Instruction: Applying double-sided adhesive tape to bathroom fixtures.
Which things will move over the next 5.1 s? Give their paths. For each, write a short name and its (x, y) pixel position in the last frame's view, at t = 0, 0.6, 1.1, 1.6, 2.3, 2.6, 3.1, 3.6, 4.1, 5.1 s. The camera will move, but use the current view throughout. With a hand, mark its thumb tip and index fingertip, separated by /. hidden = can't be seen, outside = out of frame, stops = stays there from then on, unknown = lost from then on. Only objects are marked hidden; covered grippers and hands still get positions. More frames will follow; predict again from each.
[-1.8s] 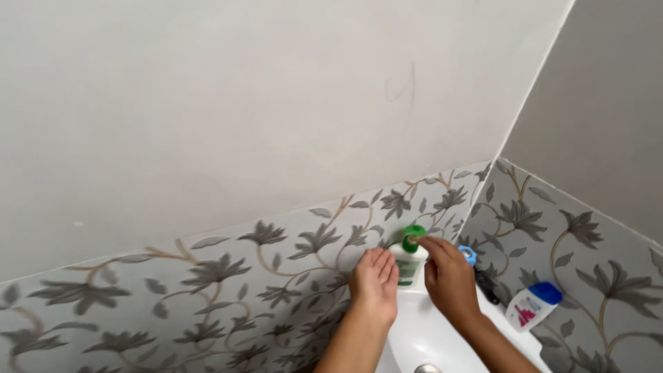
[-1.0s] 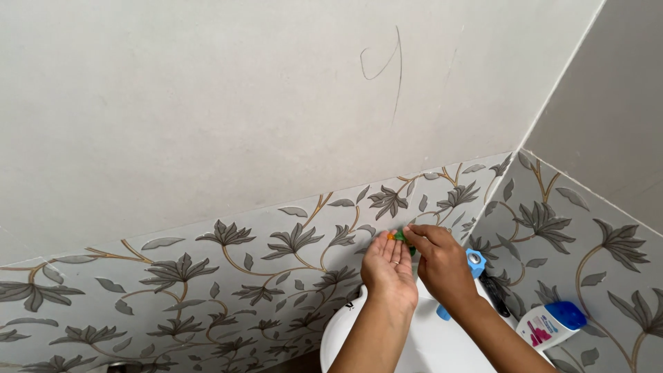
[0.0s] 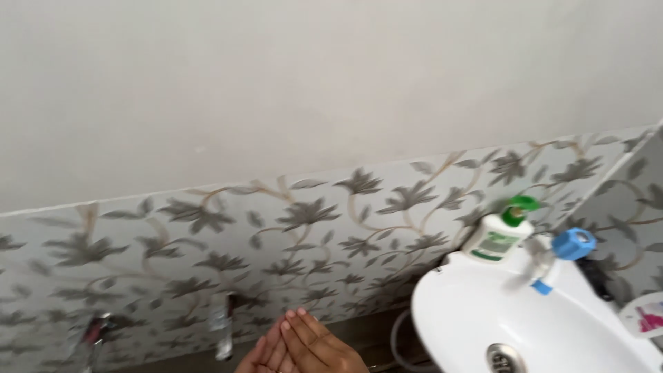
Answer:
left hand: (262, 337)/(284, 324) outside/(172, 346) (142, 364)/(172, 337) (145, 362)/(174, 336) (181, 327)/(196, 309) (205, 333)/(197, 307) (205, 340)/(198, 312) (201, 349)/(202, 319) (212, 368)/(205, 340) outside/(208, 349)
right hand: (295, 347)/(289, 328) (241, 356)/(215, 331) (206, 362)/(188, 329) (201, 343)/(191, 313) (215, 339)/(203, 312) (212, 342)/(201, 313) (219, 344)/(206, 316) (214, 346)/(207, 321) (227, 359)/(226, 331) (248, 342)/(232, 342)

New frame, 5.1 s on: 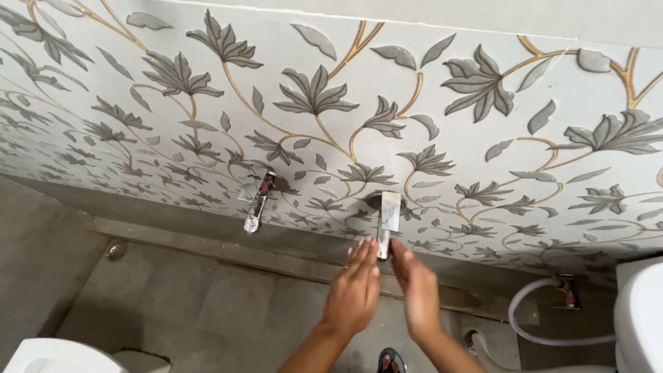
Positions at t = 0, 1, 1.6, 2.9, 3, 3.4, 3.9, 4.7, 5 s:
left hand: (382, 273)/(380, 245) (352, 224)/(378, 227) (347, 223)/(375, 230) (382, 218)/(381, 217) (391, 225)/(389, 216) (385, 222)/(390, 224) (360, 205)/(381, 214) (337, 198)/(380, 208) (338, 200)/(380, 212)
right hand: (418, 255)/(393, 247) (383, 272)/(375, 243) (387, 269)/(381, 253) (397, 232)/(388, 227) (397, 240)/(392, 226) (389, 238)/(392, 226) (387, 217)/(389, 222) (389, 215)/(388, 217) (387, 210)/(389, 218)

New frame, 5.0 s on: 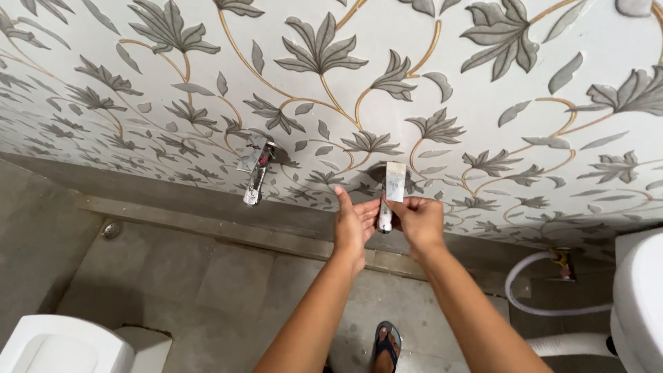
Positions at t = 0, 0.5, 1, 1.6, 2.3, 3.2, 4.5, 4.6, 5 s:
left hand: (338, 190)/(380, 202) (339, 192)/(381, 204) (341, 194)/(384, 204) (342, 194)/(383, 204) (380, 212)/(379, 202) (403, 215)/(398, 184) (401, 199)/(394, 179) (403, 206)/(397, 185) (403, 202)/(400, 182)
right hand: (388, 201)/(390, 208) (383, 220)/(385, 212) (384, 206)/(388, 211) (382, 219)/(384, 213) (390, 221)/(384, 206) (413, 222)/(405, 190) (402, 231)/(397, 194) (403, 229)/(398, 189) (409, 225)/(400, 188)

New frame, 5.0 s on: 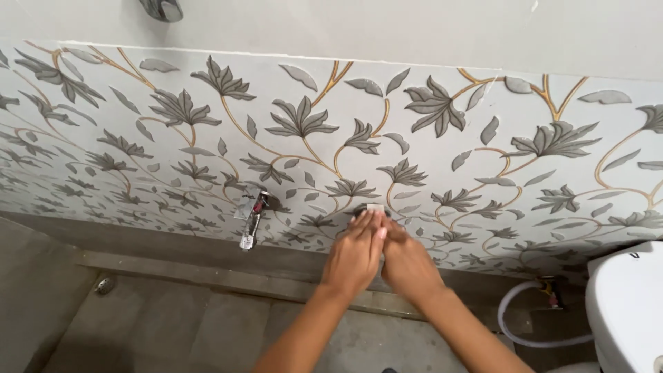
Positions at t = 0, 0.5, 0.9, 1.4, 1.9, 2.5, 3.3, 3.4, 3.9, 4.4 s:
left hand: (382, 231)/(379, 214) (356, 209)/(364, 211) (355, 207)/(367, 208) (351, 205)/(363, 206) (374, 217)/(368, 205) (368, 214)/(365, 207) (373, 206)/(370, 208) (369, 208)/(372, 207) (378, 212)/(377, 211) (350, 201)/(368, 208)
right hand: (391, 252)/(380, 219) (368, 213)/(381, 210) (370, 210)/(379, 213) (372, 212)/(380, 212) (381, 213)/(381, 210) (381, 211)/(379, 212) (381, 218)/(382, 210) (380, 209)/(382, 210) (381, 207)/(384, 212) (369, 237)/(371, 219)

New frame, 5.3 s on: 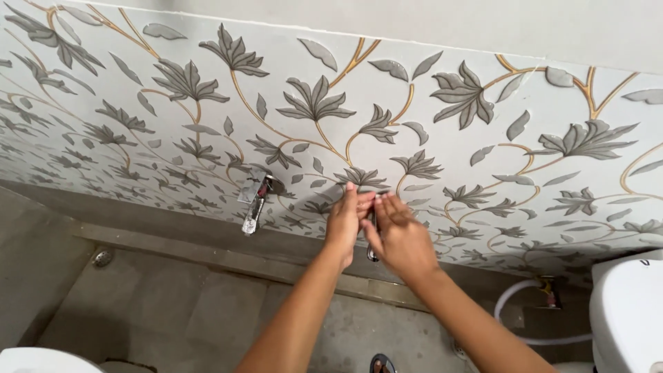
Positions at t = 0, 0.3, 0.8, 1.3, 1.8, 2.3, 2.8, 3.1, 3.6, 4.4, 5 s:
left hand: (349, 187)/(374, 196) (352, 189)/(373, 196) (370, 202)/(372, 194) (374, 212)/(374, 197) (374, 222)/(366, 202) (376, 231)/(371, 216) (379, 232)/(378, 220) (375, 210)/(373, 217) (362, 231)/(371, 235) (372, 227)/(381, 237) (367, 217)/(381, 233)
right hand: (369, 227)/(380, 205) (363, 228)/(376, 205) (372, 240)/(382, 217) (374, 240)/(382, 219) (385, 229)/(380, 231) (381, 219)/(380, 223) (380, 208)/(384, 221) (388, 206)/(386, 225) (374, 232)/(370, 244) (382, 259)/(380, 240) (388, 260)/(389, 247)

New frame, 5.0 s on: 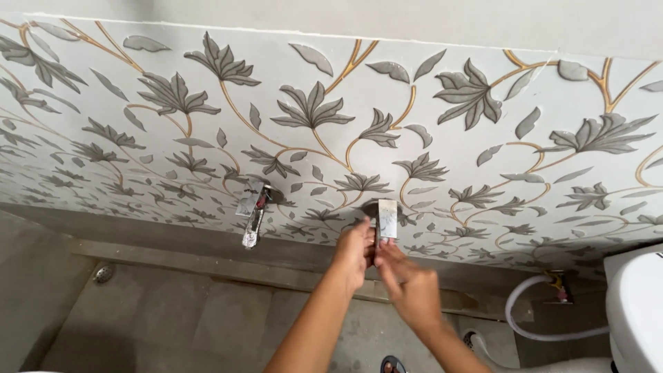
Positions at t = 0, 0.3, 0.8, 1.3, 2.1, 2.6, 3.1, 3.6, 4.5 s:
left hand: (363, 218)/(378, 234) (369, 227)/(376, 232) (363, 234)/(369, 237) (361, 219)/(380, 223) (355, 228)/(371, 237) (322, 188)/(378, 199) (335, 192)/(385, 209) (364, 204)/(373, 209) (371, 198)/(370, 202)
right hand: (384, 261)/(385, 249) (398, 242)/(384, 240) (386, 237)/(376, 237) (378, 249)/(374, 219) (371, 256)/(368, 233) (402, 226)/(381, 204) (384, 220)/(368, 209) (373, 237)/(374, 210) (379, 205)/(384, 205)

